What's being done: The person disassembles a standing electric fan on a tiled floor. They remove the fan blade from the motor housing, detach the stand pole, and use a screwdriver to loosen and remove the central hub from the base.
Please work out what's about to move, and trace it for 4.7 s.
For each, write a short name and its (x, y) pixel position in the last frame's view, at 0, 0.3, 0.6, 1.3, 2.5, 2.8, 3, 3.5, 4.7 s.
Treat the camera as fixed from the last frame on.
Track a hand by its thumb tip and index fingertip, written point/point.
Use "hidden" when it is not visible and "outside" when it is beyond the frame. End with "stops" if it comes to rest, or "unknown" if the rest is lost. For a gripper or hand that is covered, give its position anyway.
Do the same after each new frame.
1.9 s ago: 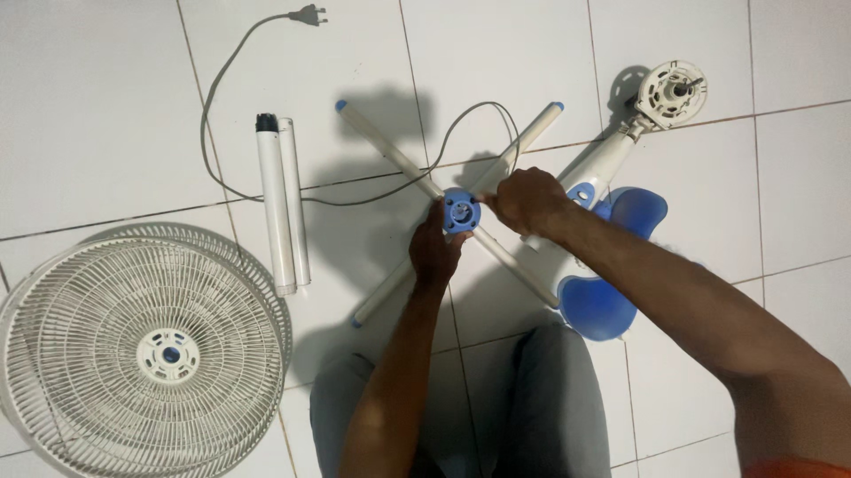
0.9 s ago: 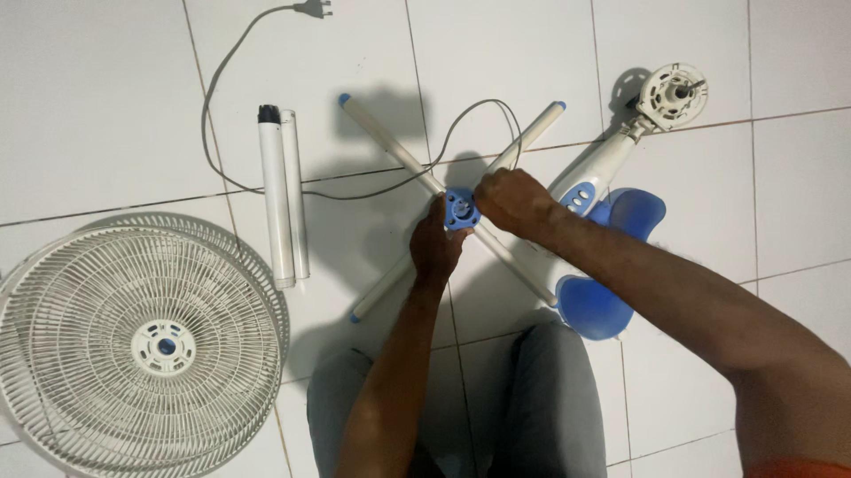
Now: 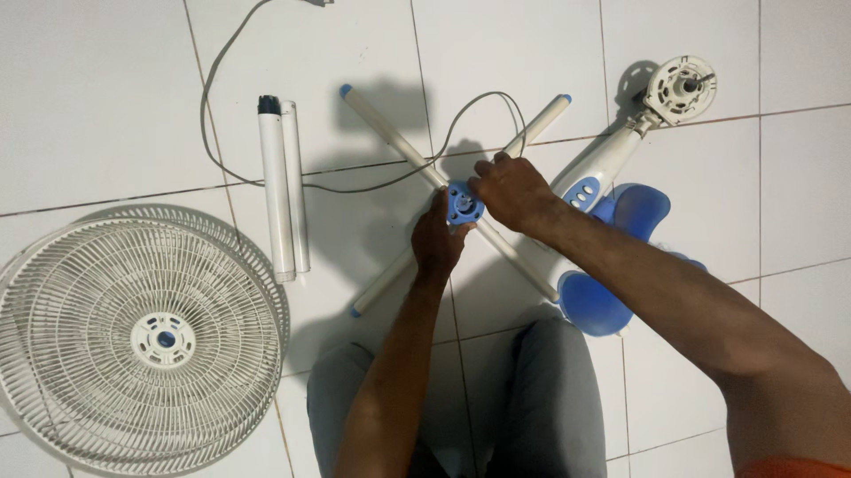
right hand: (486, 193)/(484, 187) (486, 190)/(505, 192) (480, 201)/(498, 182) (490, 193)/(494, 181) (488, 190)/(491, 163) (491, 190)/(496, 173) (482, 188)/(510, 166) (482, 177)/(506, 164) (484, 187)/(510, 170)

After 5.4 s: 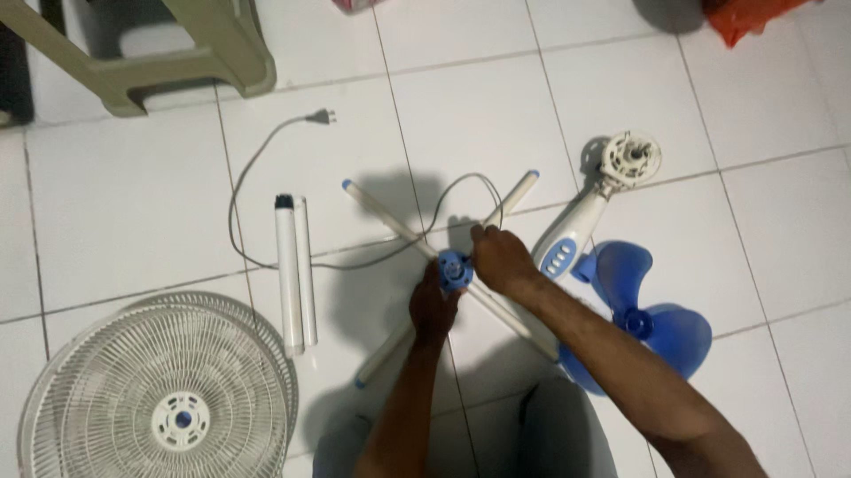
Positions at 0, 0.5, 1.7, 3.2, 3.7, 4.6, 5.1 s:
red and black screwdriver: (472, 258) (475, 254) (475, 252) (492, 245) (506, 272) (496, 274) (490, 275)
right hand: (471, 254)/(479, 235) (474, 255)/(479, 231) (475, 253)/(479, 228) (487, 250)/(497, 231) (499, 274)/(513, 266) (492, 277)/(504, 269) (483, 273)/(505, 275)

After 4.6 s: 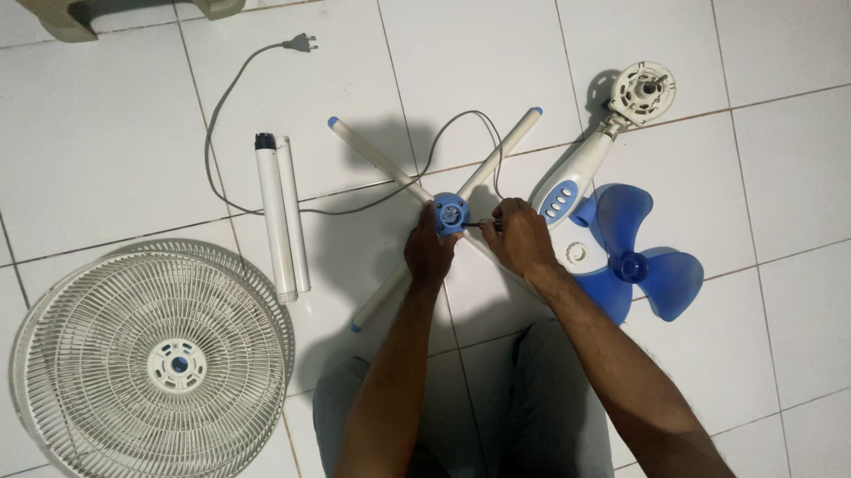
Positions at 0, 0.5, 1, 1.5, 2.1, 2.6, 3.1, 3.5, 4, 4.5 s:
red and black screwdriver: (491, 223) (484, 224) (472, 227) (470, 226) (468, 226) (470, 228) (466, 230) (472, 230) (475, 229) (468, 228)
right hand: (487, 226)/(499, 218) (477, 222)/(500, 224) (471, 229)/(488, 233) (468, 232)/(489, 227) (473, 228)/(489, 230) (478, 237)/(489, 233) (482, 236)/(491, 236) (484, 229)/(492, 232) (481, 232)/(501, 236) (475, 233)/(491, 234)

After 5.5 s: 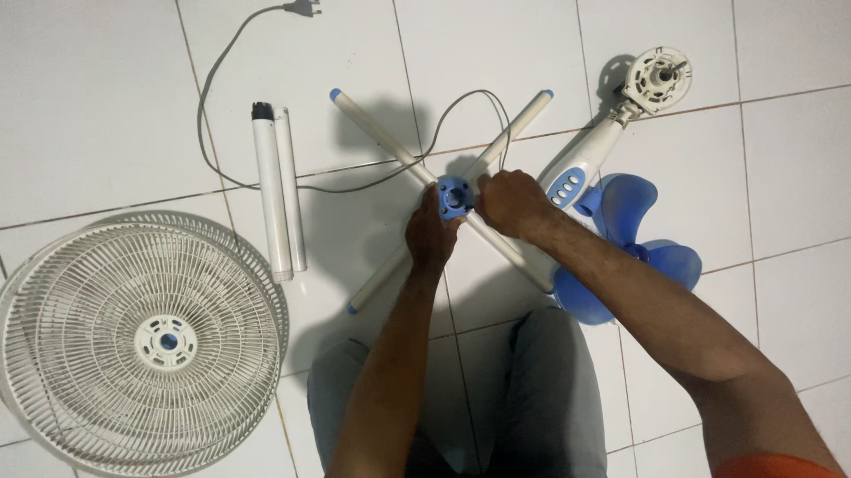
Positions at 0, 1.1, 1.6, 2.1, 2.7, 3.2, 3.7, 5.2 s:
red and black screwdriver: (476, 206) (486, 205) (486, 205) (484, 207) (485, 205) (488, 208) (487, 207) (580, 269)
right hand: (471, 202)/(489, 195) (486, 206)/(506, 214) (486, 204)/(500, 207) (485, 204)/(494, 204) (487, 210)/(495, 203) (490, 213)/(494, 205) (485, 213)/(489, 201) (578, 277)/(576, 277)

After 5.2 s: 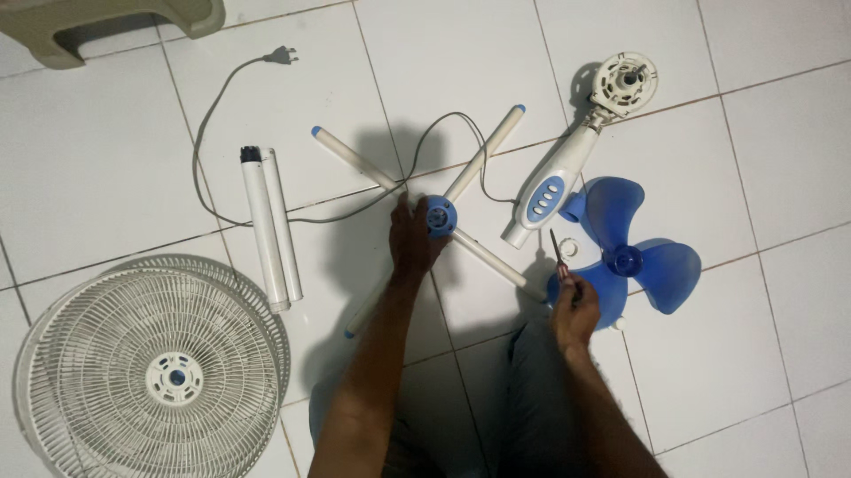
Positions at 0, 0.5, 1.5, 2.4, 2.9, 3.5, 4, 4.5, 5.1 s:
red and black screwdriver: (562, 270) (475, 282) (461, 279) stops
white base leg with blue hub: (439, 216) (435, 215) (431, 214) (444, 203) (452, 191) (461, 154) (420, 150) (405, 190) (409, 206)
white notched base leg: (437, 219) (436, 219) (434, 222) (420, 221) (370, 232) (347, 239) (344, 214) (342, 225) (340, 225)
left hand: (450, 240)/(422, 195) (425, 246)/(411, 233) (424, 244)/(414, 233) (412, 244)/(400, 233) (357, 259)/(348, 252) (344, 268)/(330, 263) (372, 221)/(355, 213) (397, 256)/(387, 246) (339, 262)/(324, 257)
right hand: (566, 279)/(565, 279) (486, 287)/(478, 281) (415, 231)/(436, 193) (429, 220)/(455, 190) (436, 205)/(465, 185) (442, 152)/(486, 148) (401, 135)/(451, 138) (386, 178)/(436, 180) (433, 260)/(443, 260)

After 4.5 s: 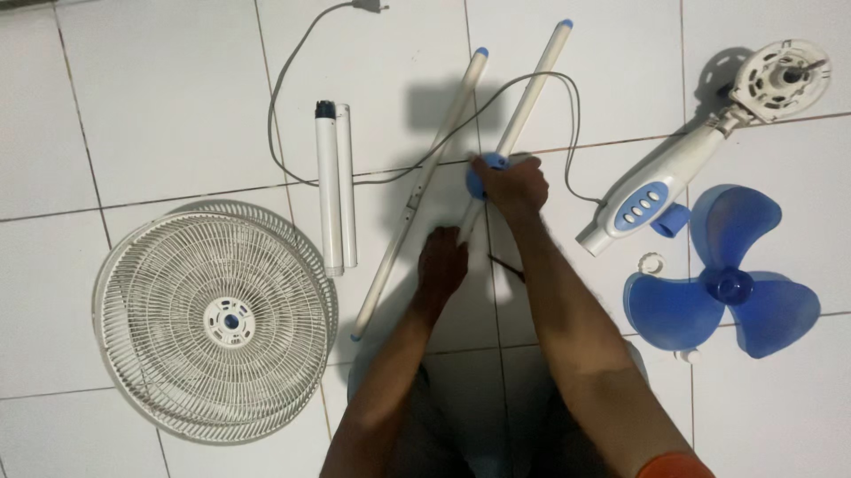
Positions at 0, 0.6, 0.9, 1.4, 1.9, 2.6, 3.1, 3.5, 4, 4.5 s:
white base leg with blue hub: (488, 177) (489, 195) stops
white notched base leg: (415, 202) (413, 202) (417, 223) (429, 311) (434, 321) (469, 334) (483, 315) (424, 279) (448, 255) (506, 290)
left hand: (465, 244)/(457, 232) (406, 240)/(391, 232) (413, 274)/(398, 272) (422, 379)/(411, 369) (422, 357)/(410, 352) (438, 380)/(427, 362) (446, 375)/(433, 359) (421, 334)/(402, 308) (447, 310)/(426, 295) (460, 307)/(479, 360)
right hand: (471, 162)/(524, 171) (504, 259)/(515, 260) (443, 253)/(458, 247) (457, 213)/(450, 227) (438, 334)/(438, 304) (645, 197)/(653, 185) (560, 228)/(570, 218) (504, 234)/(529, 224) (486, 220)/(456, 219) (668, 127)/(600, 125)

